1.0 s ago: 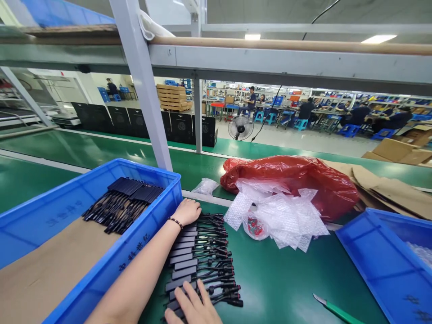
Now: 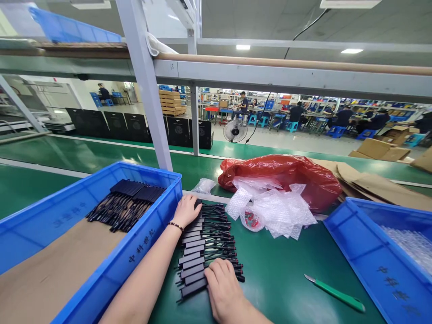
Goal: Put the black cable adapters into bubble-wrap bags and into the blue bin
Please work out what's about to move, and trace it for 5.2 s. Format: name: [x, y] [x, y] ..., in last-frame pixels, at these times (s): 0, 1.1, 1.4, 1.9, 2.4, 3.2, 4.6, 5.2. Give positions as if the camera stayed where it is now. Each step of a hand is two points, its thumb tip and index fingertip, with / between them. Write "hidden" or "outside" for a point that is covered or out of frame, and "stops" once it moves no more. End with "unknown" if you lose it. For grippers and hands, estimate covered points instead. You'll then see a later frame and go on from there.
black cable adapter: [194, 288] [253, 232] [253, 235] [250, 239] [258, 246] [261, 251] stops
green craft knife: [335, 293] [335, 293] [335, 293] [335, 293] [327, 285] [281, 243] hidden hidden
left hand: [201, 203]/[198, 199] [256, 234]/[256, 232] [260, 242]/[256, 233] [256, 237]/[257, 234] [261, 244]/[260, 244] [263, 246]/[263, 242] [263, 248]/[261, 240] [263, 248]/[260, 240]
right hand: [210, 288]/[204, 273] [261, 251]/[260, 253] [261, 253]/[255, 258] [257, 270]/[259, 271] [329, 290]/[328, 285] [277, 242]/[269, 235] [273, 244]/[271, 252] [273, 244]/[271, 249]

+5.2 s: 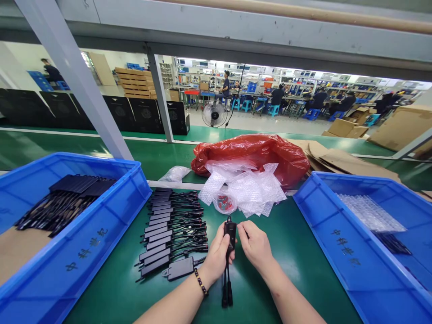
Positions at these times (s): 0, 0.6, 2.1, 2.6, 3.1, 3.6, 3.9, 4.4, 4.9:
black cable adapter: [230, 236] [230, 236] [229, 226] [239, 231] [247, 242] [245, 239] [243, 232] [243, 228] [244, 233]
green craft knife: hidden hidden [274, 224] [272, 238] [275, 241] [275, 244] hidden hidden hidden
clear bubble-wrap bag: hidden hidden [261, 195] [260, 222] [265, 206] [264, 209] [250, 214] [244, 219] [246, 226]
left hand: [229, 232]/[229, 224] [229, 233]/[230, 224] [236, 238]/[233, 233] [239, 246]/[241, 236] [244, 253]/[244, 251] [243, 250]/[240, 230] [242, 245]/[231, 223] [239, 238]/[238, 241] [243, 248]/[241, 229]
right hand: [240, 226]/[238, 232] [239, 226]/[238, 232] [260, 199]/[260, 195] [275, 210]/[278, 205] [273, 208]/[271, 218] [266, 211]/[268, 223] [251, 224]/[251, 231] [244, 231]/[251, 240] [245, 236]/[248, 247]

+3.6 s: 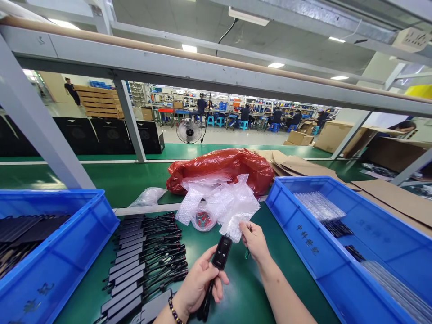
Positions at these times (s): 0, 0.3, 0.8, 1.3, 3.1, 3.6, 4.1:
black cable adapter: [222, 253] [220, 247] [217, 243] [220, 248] [289, 239] stops
black cable adapter: [156, 307] [156, 307] [156, 307] [156, 307] [156, 307] [155, 310] [192, 256]
green craft knife: [248, 251] hidden hidden hidden hidden [212, 271] [226, 252]
clear bubble-wrap bag: [238, 219] [226, 227] [220, 233] [223, 239] [288, 236] stops
left hand: [222, 266]/[220, 246] [220, 261]/[211, 240] [218, 254]/[219, 258] [222, 264]/[220, 245] outside outside [228, 282]/[226, 284]
right hand: [240, 221]/[244, 232] [228, 236]/[230, 244] [222, 245]/[230, 253] [223, 251]/[228, 261] [288, 222]/[285, 221] [186, 296]/[184, 292] [214, 257]/[215, 263]

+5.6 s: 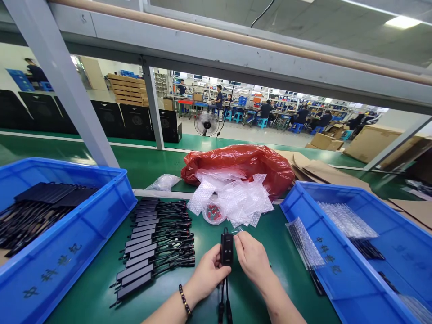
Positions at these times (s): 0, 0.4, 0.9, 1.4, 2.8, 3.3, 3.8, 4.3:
black cable adapter: [227, 248] [226, 250] [226, 249] [225, 248] [225, 248] [215, 238] [218, 241] [220, 242]
left hand: [229, 271]/[231, 255] [229, 271]/[231, 257] [228, 271]/[230, 258] [229, 269]/[228, 257] [228, 269]/[230, 256] [223, 254]/[221, 244] [225, 259]/[222, 248] [228, 260]/[224, 248]
right hand: [237, 237]/[238, 246] [234, 237]/[240, 250] [233, 238]/[239, 250] [237, 235]/[237, 244] [232, 238]/[239, 250] [239, 233]/[244, 234] [240, 212]/[245, 204] [248, 213]/[245, 204]

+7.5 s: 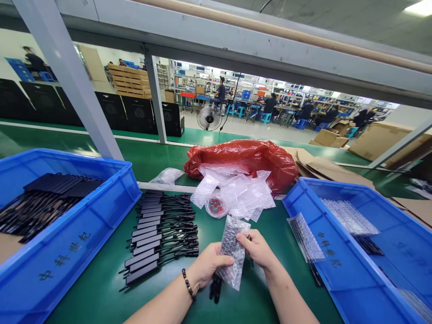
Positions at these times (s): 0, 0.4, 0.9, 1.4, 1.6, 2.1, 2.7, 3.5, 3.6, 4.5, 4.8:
black cable adapter: [230, 246] [223, 242] [299, 242] stops
black cable adapter: [142, 272] [142, 272] [142, 272] [142, 272] [142, 272] [163, 264] [217, 228] [228, 240] [229, 242] [230, 243] [224, 235]
green craft knife: [252, 247] [288, 250] [327, 255] hidden hidden hidden [241, 253] hidden hidden hidden hidden
clear bubble-wrap bag: [232, 251] [226, 241] [297, 236] [300, 238] stops
left hand: [236, 262]/[238, 254] [232, 250]/[233, 241] [238, 260]/[234, 258] outside outside outside [223, 236]/[218, 224] [235, 261]/[233, 241] [236, 263]/[234, 242] [236, 266]/[234, 246] [232, 253]/[227, 241]
right hand: [236, 233]/[245, 247] [228, 234]/[230, 242] [296, 233]/[294, 234] [261, 225]/[263, 225] [197, 253]/[196, 254] [190, 253]/[192, 256] [226, 253]/[230, 260] [241, 233]/[243, 243] [241, 232]/[243, 242] [237, 232]/[244, 244] [240, 228]/[246, 240]

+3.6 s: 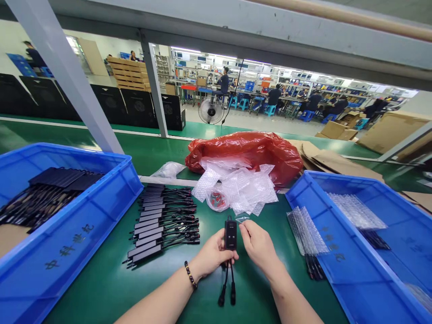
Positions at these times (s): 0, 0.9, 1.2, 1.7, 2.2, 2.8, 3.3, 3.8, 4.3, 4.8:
black cable adapter: [230, 235] [231, 236] [225, 228] [223, 226] [224, 226] [238, 244] [235, 241] [233, 226] [240, 222] [227, 236]
green craft knife: hidden hidden hidden hidden [253, 224] [258, 236] [256, 237] [254, 239] [258, 232] [249, 243]
clear bubble-wrap bag: hidden hidden [244, 192] [239, 194] [239, 200] [252, 203] [242, 217] [238, 218] [245, 218] [228, 236]
left hand: [237, 256]/[235, 235] [236, 258]/[236, 239] [232, 246]/[228, 234] [230, 243]/[227, 230] [232, 245]/[230, 227] [236, 264]/[239, 251] [235, 257]/[237, 230] [232, 243]/[229, 234] [236, 248]/[237, 236] [234, 248]/[236, 238]
right hand: [242, 226]/[244, 235] [238, 225]/[246, 238] [241, 221]/[247, 233] [239, 196]/[243, 192] [239, 210]/[245, 200] [257, 208]/[259, 218] [243, 219]/[245, 230] [237, 227]/[245, 238] [240, 229]/[246, 240] [233, 244]/[239, 248]

